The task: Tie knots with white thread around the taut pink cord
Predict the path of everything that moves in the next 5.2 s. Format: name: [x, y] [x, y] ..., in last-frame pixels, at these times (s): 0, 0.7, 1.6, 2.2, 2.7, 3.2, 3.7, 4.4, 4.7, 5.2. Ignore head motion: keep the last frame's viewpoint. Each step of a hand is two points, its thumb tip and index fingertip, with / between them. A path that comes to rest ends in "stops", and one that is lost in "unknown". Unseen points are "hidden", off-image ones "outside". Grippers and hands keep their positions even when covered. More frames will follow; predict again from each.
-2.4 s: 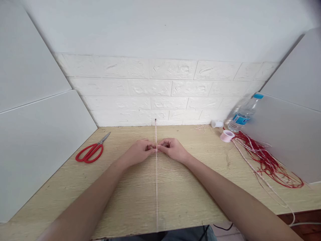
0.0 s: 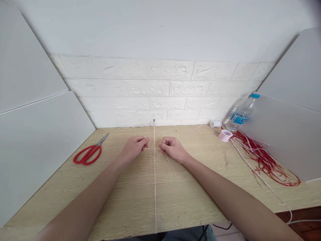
thin white thread: [154, 148] [155, 148] [155, 145] [155, 144] [155, 144] [155, 144] [157, 147] [157, 148] [161, 160] [157, 150]
left hand: [150, 139]/[147, 148] [152, 148]/[144, 152] [151, 145]/[142, 151] [149, 146]/[142, 151] [148, 146]/[142, 151] [152, 147]/[145, 153] [164, 161]/[160, 166] [169, 163]/[164, 173] [161, 159]/[164, 158] [154, 148]/[157, 148]
right hand: [161, 146]/[165, 149] [159, 149]/[161, 152] [161, 147]/[165, 150] [162, 146]/[166, 150] [163, 146]/[166, 150] [162, 145]/[166, 149] [161, 146]/[163, 148] [159, 148]/[161, 147] [160, 150]/[159, 148] [161, 147]/[160, 144]

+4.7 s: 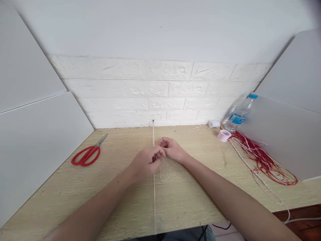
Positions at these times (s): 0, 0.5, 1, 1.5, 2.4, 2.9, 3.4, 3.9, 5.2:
thin white thread: [160, 161] [156, 150] [157, 150] [156, 150] [156, 151] [156, 152] [156, 151] stops
left hand: [160, 159]/[163, 159] [153, 149]/[157, 149] [154, 150]/[157, 151] [155, 150]/[155, 157] [155, 152]/[157, 156] [155, 151]/[154, 158] [155, 151]/[155, 157] stops

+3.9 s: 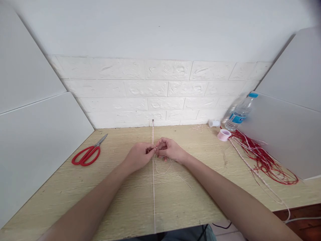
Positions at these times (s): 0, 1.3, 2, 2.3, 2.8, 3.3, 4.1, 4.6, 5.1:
right hand: [157, 154]/[157, 147] [162, 149]/[158, 145] [158, 151]/[160, 149] [159, 152]/[158, 152] stops

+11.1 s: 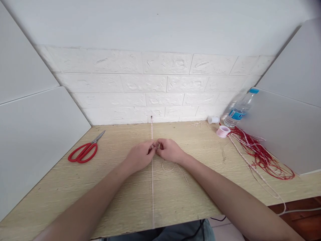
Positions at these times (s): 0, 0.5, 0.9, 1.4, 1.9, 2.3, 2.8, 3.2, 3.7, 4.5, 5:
left hand: [154, 149]/[154, 152] [155, 148]/[155, 151] [155, 149]/[155, 151] [155, 149]/[154, 152] [155, 149]/[154, 152] [155, 149]/[154, 152] [155, 149]/[155, 152] [157, 151]/[157, 154] [156, 149]/[157, 153] [156, 148]/[156, 149] [151, 145]/[152, 145]

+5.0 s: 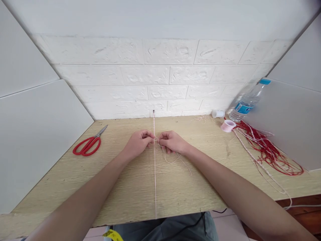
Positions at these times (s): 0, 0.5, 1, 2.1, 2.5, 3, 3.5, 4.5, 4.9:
right hand: [159, 143]/[160, 144] [159, 143]/[160, 145] [159, 143]/[160, 144] [159, 144]/[161, 145] [158, 143]/[160, 144] [164, 142]/[161, 138] [167, 138]/[163, 135] [161, 145]/[160, 145] [162, 145]/[160, 145]

